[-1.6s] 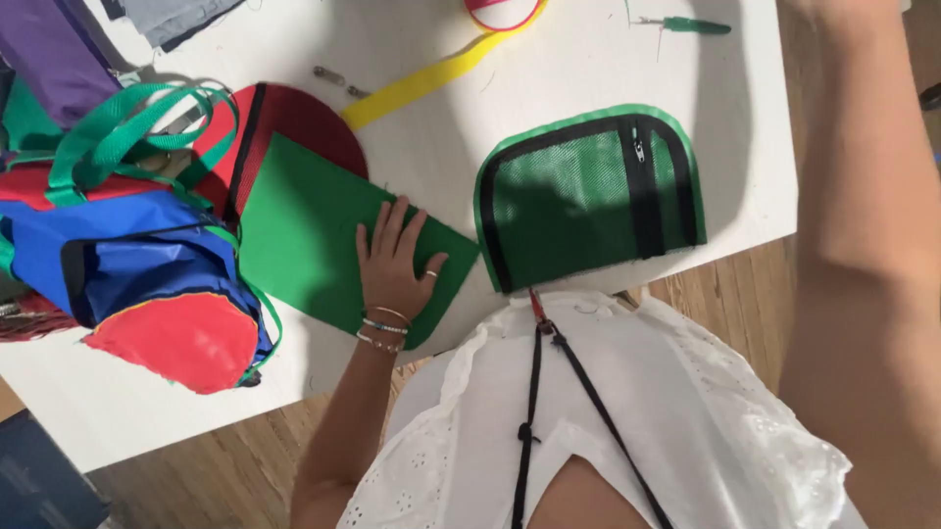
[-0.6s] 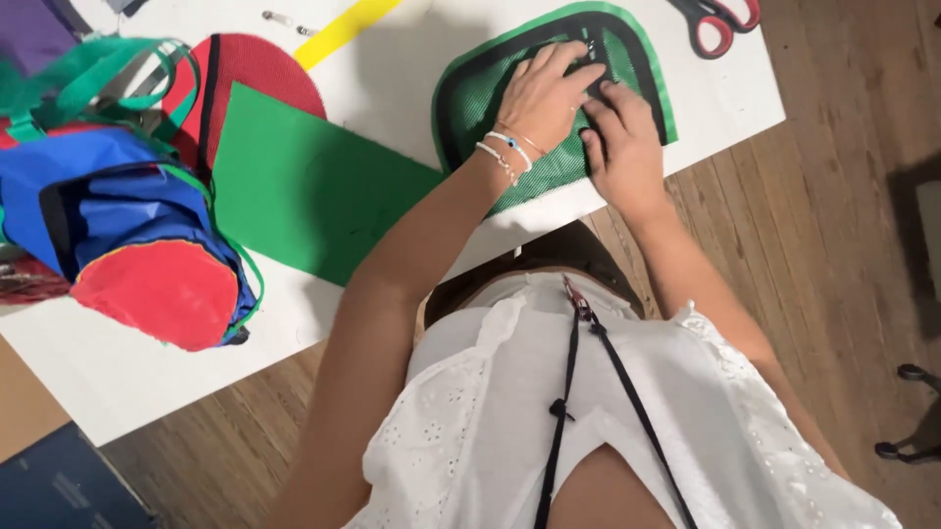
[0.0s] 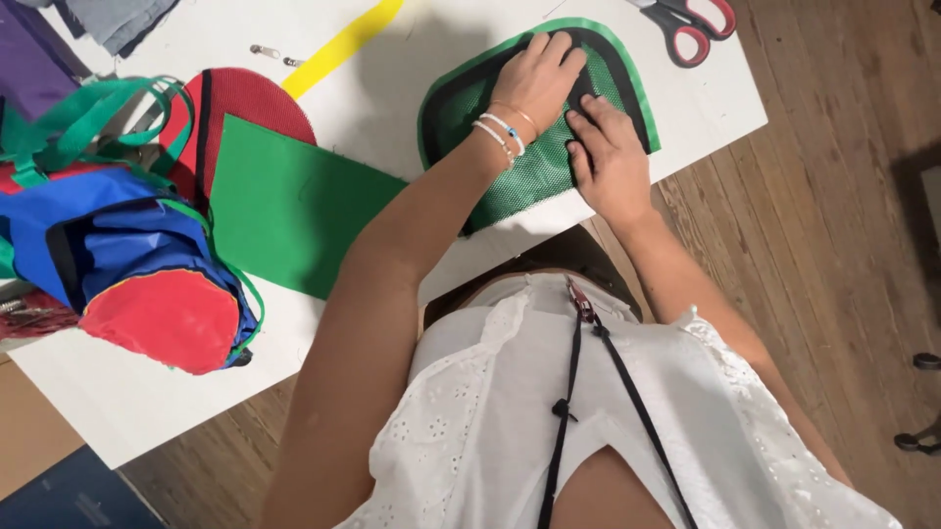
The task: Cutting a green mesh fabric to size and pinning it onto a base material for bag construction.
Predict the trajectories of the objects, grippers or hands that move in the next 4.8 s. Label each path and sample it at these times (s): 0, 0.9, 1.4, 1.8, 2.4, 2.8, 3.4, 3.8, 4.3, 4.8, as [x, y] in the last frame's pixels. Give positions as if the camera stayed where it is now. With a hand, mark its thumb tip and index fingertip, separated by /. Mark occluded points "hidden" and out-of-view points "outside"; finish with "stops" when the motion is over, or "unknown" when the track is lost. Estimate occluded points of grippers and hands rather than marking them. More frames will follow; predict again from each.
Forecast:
green mesh panel with black zipper: [538, 129] [542, 122] [542, 117] [551, 117] [566, 128] [569, 126] [567, 125] [569, 119] [566, 115] [565, 107]
green rounded base fabric: [540, 125] [540, 125] [540, 125] [540, 125] [540, 125] [540, 125] [540, 125] [540, 125] [558, 117] [560, 107]
left hand: [560, 63]/[571, 62] [558, 50]/[562, 45] [429, 152]/[431, 147] [440, 141]/[450, 121] [474, 176]/[483, 197] [488, 186]/[482, 200] [451, 155]/[461, 167] [450, 137]/[455, 148] [439, 121]/[453, 128] [452, 130]/[452, 146]
right hand: [572, 140]/[572, 112] [575, 134]/[573, 108] [536, 148]/[532, 117] [513, 179]/[511, 126] [525, 177]/[505, 176] [505, 206]/[505, 186] [491, 202]/[482, 177] [483, 171]/[471, 168] [485, 168]/[457, 138] [493, 163]/[467, 162]

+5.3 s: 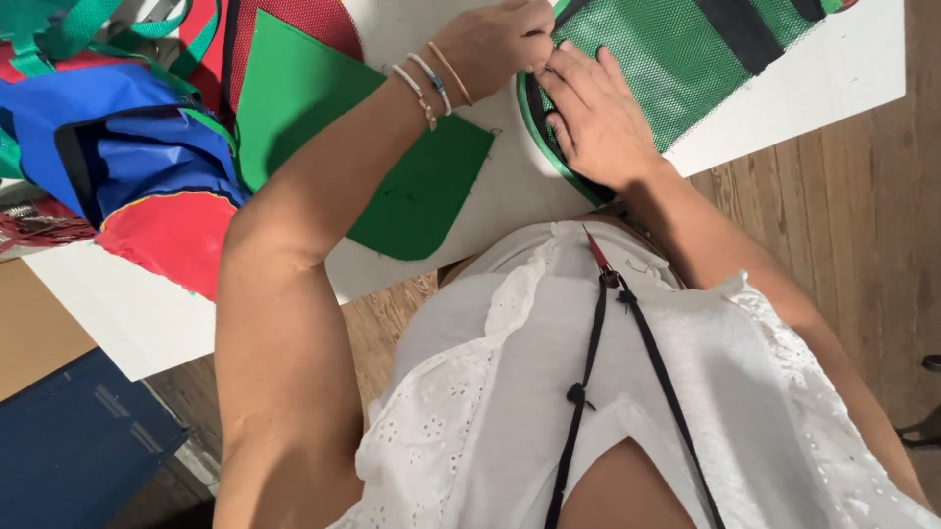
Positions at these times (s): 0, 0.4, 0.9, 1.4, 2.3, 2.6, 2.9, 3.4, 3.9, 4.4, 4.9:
green mesh panel with black zipper: [665, 62] [667, 62] [666, 64] [673, 64] [668, 79] [664, 89] stops
green rounded base fabric: [662, 62] [662, 62] [662, 62] [662, 62] [666, 76] [661, 86] stops
left hand: [532, 40]/[526, 59] [522, 38]/[521, 56] [540, 20]/[525, 33] [528, 53]/[532, 58] [537, 106]/[529, 104] [550, 134]/[532, 135] [560, 74]/[561, 64] [565, 44]/[555, 51] [559, 49]/[554, 55] [596, 24]/[590, 21] [579, 18]/[569, 25]
right hand: [551, 112]/[542, 74] [555, 115]/[539, 76] [557, 118]/[542, 76] [558, 121]/[546, 79] [582, 107]/[559, 100] [623, 73]/[600, 70] [588, 85]/[592, 68] [586, 86]/[580, 62] [584, 87]/[578, 64] [589, 92]/[586, 62] [585, 91]/[607, 61]

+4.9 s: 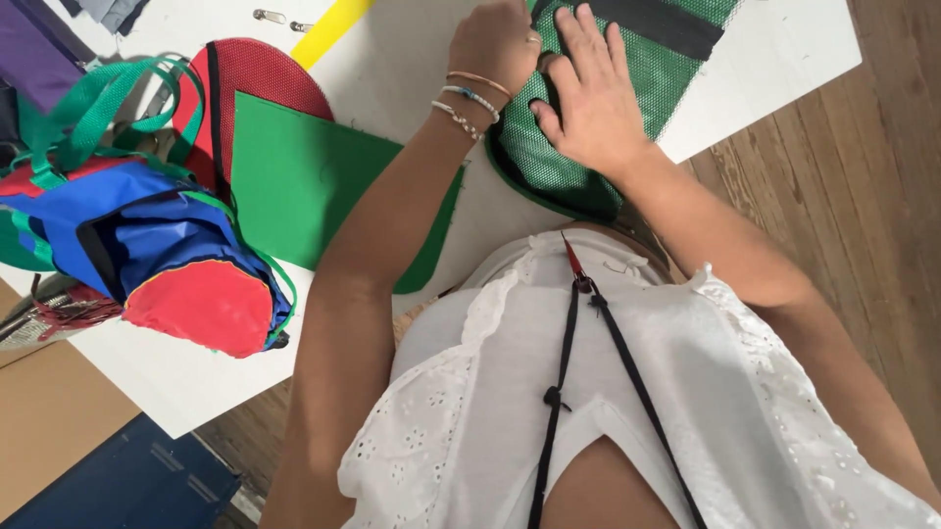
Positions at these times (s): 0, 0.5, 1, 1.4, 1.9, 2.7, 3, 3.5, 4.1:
green mesh panel with black zipper: [610, 81] [608, 82] [605, 78] [609, 73] [610, 79] [608, 72] [607, 72] [590, 63] [560, 48]
green rounded base fabric: [607, 81] [607, 81] [607, 81] [607, 81] [607, 81] [607, 81] [607, 81] [587, 62] [560, 48]
left hand: [523, 32]/[514, 40] [538, 5]/[531, 24] outside outside outside outside outside outside [475, 16]/outside
right hand: [533, 101]/[549, 69] [530, 103]/[551, 57] [527, 106]/[550, 12] [521, 100]/[547, 11] [531, 108]/[553, 15] [529, 95]/[557, 19] [520, 103]/[553, 23] [520, 124]/[513, 27] [519, 137]/[491, 30]

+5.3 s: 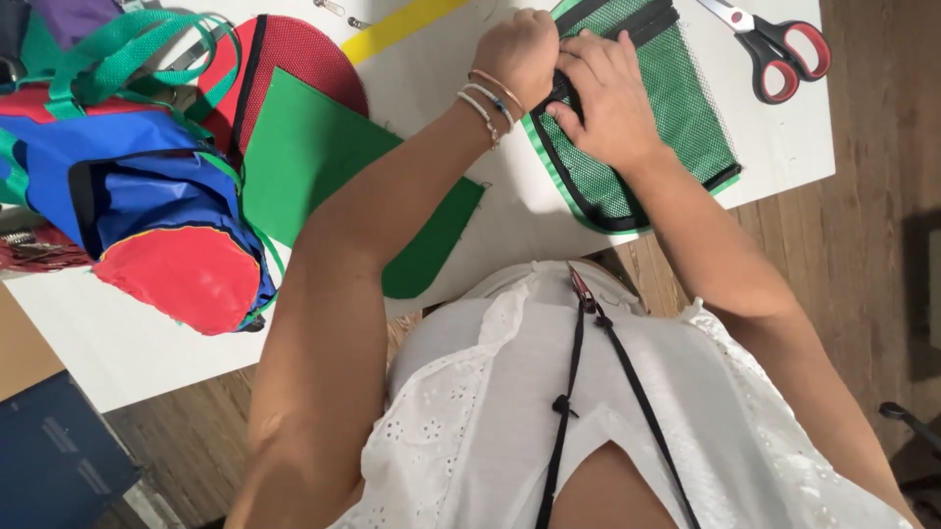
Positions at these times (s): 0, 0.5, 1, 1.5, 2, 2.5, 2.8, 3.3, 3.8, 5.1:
left hand: [533, 50]/[536, 45] [540, 42]/[547, 27] [544, 36]/[540, 23] [546, 31]/[555, 14] [579, 11]/[585, 3] outside outside outside outside [526, 42]/[549, 24]
right hand: [549, 109]/[554, 60] [553, 105]/[559, 59] [550, 100]/[561, 59] [548, 104]/[559, 63] [564, 110]/[582, 47] [558, 111]/[599, 27] [565, 106]/[597, 27] [598, 90]/[611, 72] [574, 85]/[596, 24] [589, 70]/outside

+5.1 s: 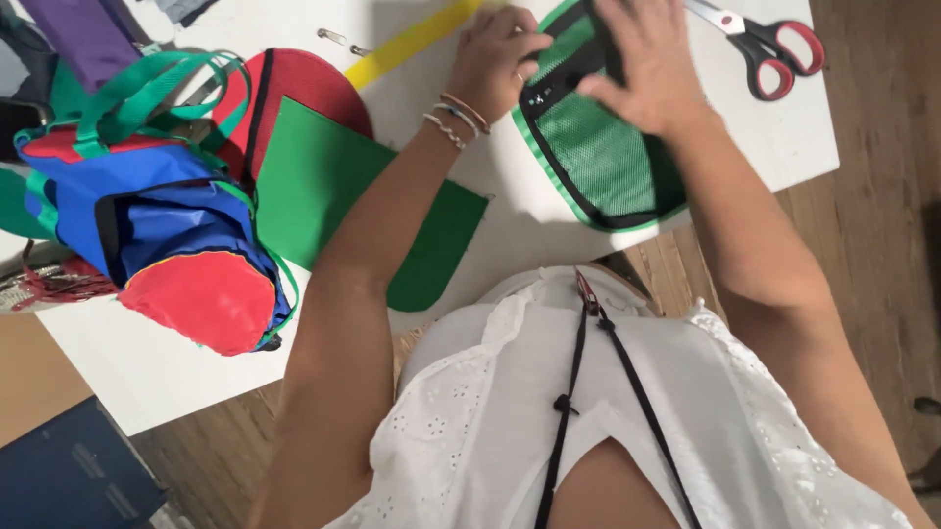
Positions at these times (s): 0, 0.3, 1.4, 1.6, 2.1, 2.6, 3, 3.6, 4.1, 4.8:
green mesh panel with black zipper: [606, 110] [618, 104] [609, 138] [594, 134] [586, 149] [585, 144] [583, 144] [565, 136] stops
green rounded base fabric: [603, 110] [613, 105] [603, 137] [589, 133] [585, 149] [585, 147] [584, 147] [566, 140] stops
left hand: [522, 60]/[544, 42] [582, 74]/[591, 28] [606, 178]/[644, 173] [604, 168]/[638, 158] [599, 157]/[610, 169] [609, 177]/[608, 173] [599, 175]/[606, 175] [465, 91]/[476, 90] [418, 174]/[419, 144] [470, 157]/[476, 136]
right hand: [584, 85]/outside [686, 102]/[673, 92] [692, 209]/[696, 187] [735, 194]/[770, 147] [653, 209]/[643, 193] [641, 195]/[635, 178] [651, 201]/[629, 184] [683, 197]/[692, 151] [922, 389]/[828, 361] [675, 87]/[658, 120]

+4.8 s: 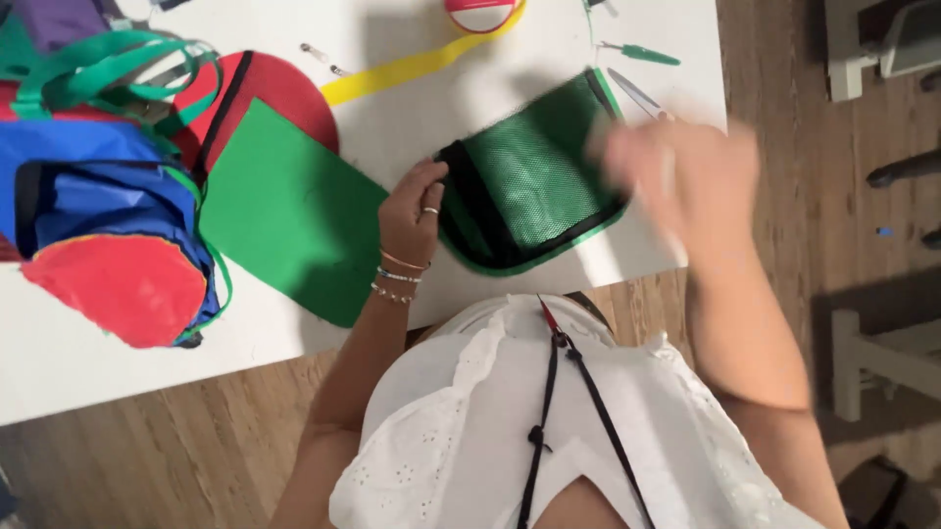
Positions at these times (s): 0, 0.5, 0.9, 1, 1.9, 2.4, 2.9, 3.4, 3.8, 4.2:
left hand: [435, 185]/[444, 167] [363, 217]/[370, 201] [507, 185]/[520, 169] [555, 180]/[568, 156] [578, 177]/[601, 148] [577, 175]/[599, 145] [576, 174]/[601, 143] [578, 173]/[601, 144] [578, 174]/[596, 146] [578, 175]/[593, 149]
right hand: [622, 159]/[606, 184] [615, 43]/[592, 28] [655, 31]/[649, 34] [673, 43]/[672, 51] [643, 155]/[639, 159] [634, 131]/[639, 141] [636, 131]/[634, 134] [625, 129]/[634, 128] [625, 129]/[624, 132] [627, 136]/[615, 137]

